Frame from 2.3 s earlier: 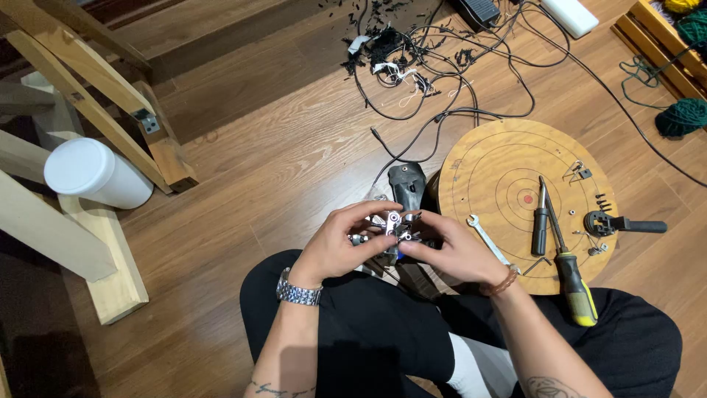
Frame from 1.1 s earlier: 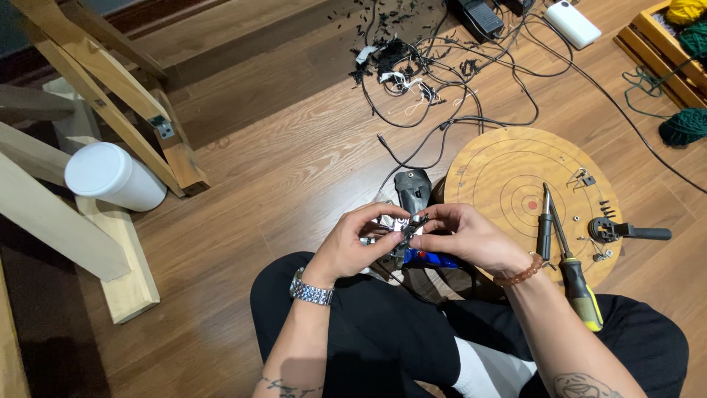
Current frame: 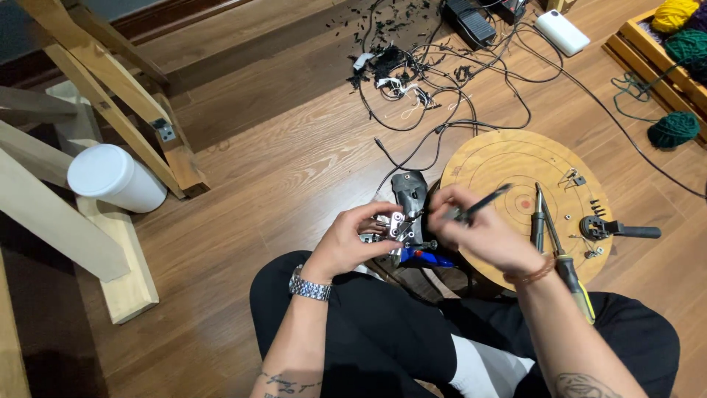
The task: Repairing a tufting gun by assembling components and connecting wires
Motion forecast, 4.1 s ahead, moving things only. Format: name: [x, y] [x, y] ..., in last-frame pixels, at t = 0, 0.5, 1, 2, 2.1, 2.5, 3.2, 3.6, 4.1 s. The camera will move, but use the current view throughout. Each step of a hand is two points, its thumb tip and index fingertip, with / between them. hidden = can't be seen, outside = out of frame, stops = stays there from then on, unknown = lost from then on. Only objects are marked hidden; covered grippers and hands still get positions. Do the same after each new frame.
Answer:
metal block with flat scissor blade: [464, 213] [452, 225] [474, 216] [474, 218] [473, 220] [458, 228] stops
metal block with tufting needle: [395, 223] [400, 218] [420, 204] [435, 209] [432, 212] [416, 219] [416, 219] [418, 221] [412, 218]
left hand: [401, 247]/[402, 207] [404, 239]/[405, 205] [427, 227]/[410, 193] [421, 257]/[404, 195] [423, 258]/[408, 197] [407, 250]/[409, 204] [411, 229]/[415, 204] [410, 243]/[413, 208] [407, 235]/[409, 206]
right hand: [434, 230]/[430, 210] [411, 240]/[409, 224] [430, 219]/[434, 198] [425, 228]/[431, 191] [425, 234]/[427, 199] [417, 240]/[419, 206] [421, 239]/[421, 206] [428, 227]/[425, 213] [423, 222]/[419, 212]

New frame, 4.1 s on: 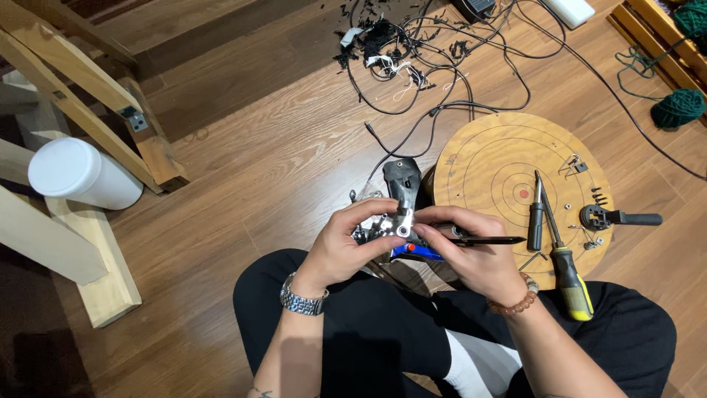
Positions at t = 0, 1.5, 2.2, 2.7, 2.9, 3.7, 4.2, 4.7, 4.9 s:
tufting gun with blue handle: [387, 235] [397, 236] [392, 230] [391, 229] [392, 229] [393, 217] [393, 218] [390, 216] [387, 218]
metal block with flat scissor blade: [460, 237] [486, 194] stops
left hand: [399, 242]/[401, 209] [413, 243]/[410, 215] [412, 236]/[412, 204] [414, 238]/[411, 206] [414, 241]/[412, 208] [404, 226]/[403, 207] [398, 231]/[403, 201] [396, 231]/[402, 202] [381, 230]/[407, 207]
right hand: [416, 228]/[413, 217] [473, 203]/[495, 191] [406, 234]/[396, 219] [407, 233]/[396, 220] [411, 235]/[402, 218] [404, 236]/[406, 209] [407, 241]/[413, 204] [407, 235]/[407, 209] [408, 237]/[408, 211]

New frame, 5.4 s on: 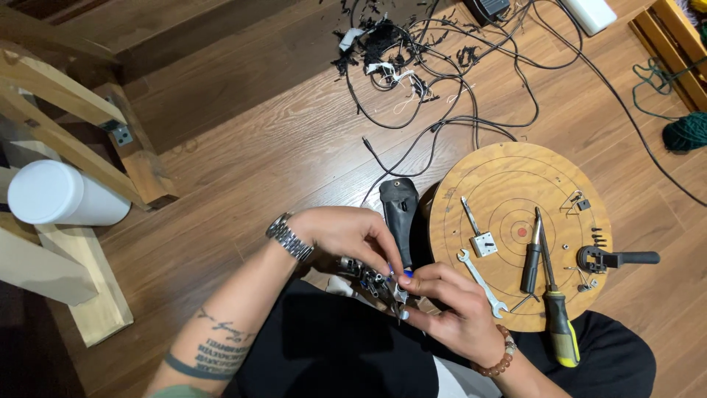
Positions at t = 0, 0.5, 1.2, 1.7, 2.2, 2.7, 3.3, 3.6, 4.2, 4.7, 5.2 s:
tufting gun with blue handle: [376, 285] [375, 283] [378, 283] [389, 292] [391, 294] [391, 299] [387, 299] [383, 298] stops
left hand: [388, 278]/[403, 278] [386, 278]/[400, 283] [374, 265]/[399, 255] [394, 315]/[400, 280] [395, 315]/[400, 278] [397, 320]/[401, 282] [391, 319]/[397, 283] stops
right hand: [400, 309]/[403, 283] [395, 310]/[401, 283] [392, 308]/[397, 277] [393, 305]/[398, 283] [420, 309]/[418, 284] [417, 305]/[413, 288] [410, 305]/[410, 287] [410, 303]/[409, 286] [408, 304]/[407, 287] [410, 302]/[409, 286] [403, 303]/[403, 287]

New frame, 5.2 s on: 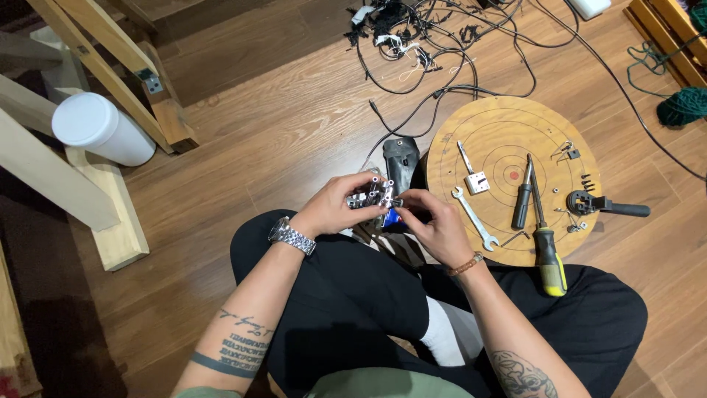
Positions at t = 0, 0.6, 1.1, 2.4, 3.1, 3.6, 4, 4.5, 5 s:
tufting gun with blue handle: [374, 201] [371, 205] [373, 206] [379, 208] [382, 211] [389, 211] [401, 209] [389, 187] [382, 183]
metal block with tufting needle: [387, 195] [385, 198] [386, 195] [385, 200] [393, 197] [409, 199] [438, 195] [410, 142] [403, 121]
left hand: [385, 213]/[387, 184] [374, 221]/[378, 193] [376, 220]/[375, 195] [384, 216]/[388, 190] [370, 233]/[382, 195] [371, 230]/[383, 199] [383, 232]/[387, 205] [382, 198]/[377, 181] [380, 183]/[369, 176]
right hand: [396, 210]/[397, 195] [379, 219]/[384, 179] [379, 212]/[387, 199] [396, 214]/[397, 199] [404, 210]/[399, 195] [419, 209]/[420, 195] [442, 207]/[449, 189] [426, 163]/[432, 144] [412, 142]/[424, 107]

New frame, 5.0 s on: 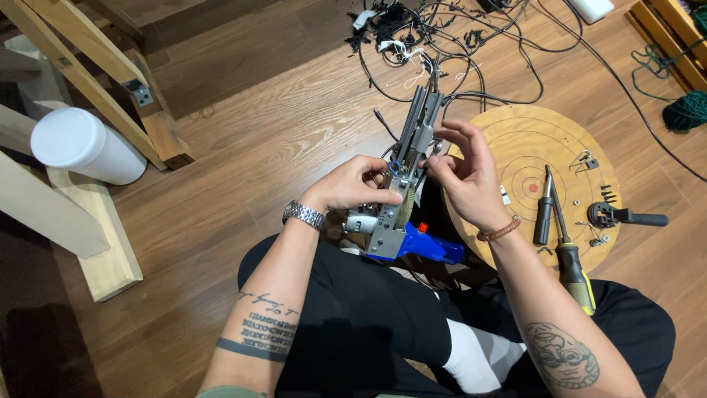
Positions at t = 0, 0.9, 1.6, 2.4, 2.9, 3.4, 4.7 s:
tufting gun with blue handle: [401, 202] [394, 210] [397, 209] [398, 210] [397, 217] stops
metal block with tufting needle: [422, 135] [418, 131] [418, 145] [419, 150] [422, 155] [427, 152] [431, 146]
left hand: [399, 203]/[385, 194] [402, 198]/[385, 197] [403, 207]/[390, 203] [397, 215]/[386, 206] [395, 219]/[383, 213] stops
right hand: [433, 158]/[446, 120] [410, 186]/[425, 119] [414, 189]/[432, 133] [438, 166]/[437, 146] [418, 182]/[418, 154] [425, 172]/[425, 146] [417, 190]/[443, 136]

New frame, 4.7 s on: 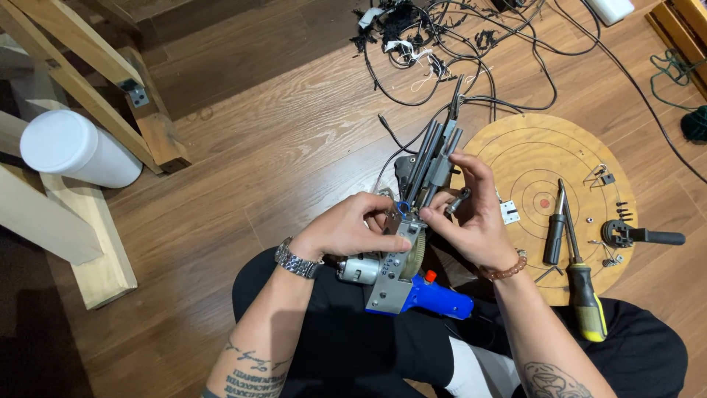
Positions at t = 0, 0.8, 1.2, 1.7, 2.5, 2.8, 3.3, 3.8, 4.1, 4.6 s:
tufting gun with blue handle: [405, 243] [407, 245] [407, 246] [412, 244] [452, 244] [453, 244] [447, 245] [448, 245] [421, 243] [408, 238]
metal block with tufting needle: [441, 168] [439, 179] [439, 181] [450, 183] [507, 195] [511, 198] [509, 203] [511, 203] [472, 193] [443, 177]
left hand: [405, 250]/[389, 239] [403, 252]/[391, 238] [403, 253]/[391, 239] [420, 254]/[408, 242] [461, 272]/[427, 243] [457, 269]/[425, 244] [445, 266]/[421, 242] [445, 264]/[425, 244] [437, 251]/[407, 231] [413, 240]/[390, 226]
right hand: [425, 214]/[454, 158] [430, 214]/[456, 175] [431, 214]/[455, 179] [445, 208]/[476, 167] [490, 226]/[485, 181] [490, 230]/[484, 185] [485, 235]/[481, 191] [487, 234]/[481, 191] [467, 218]/[479, 174] [440, 200]/[435, 180]

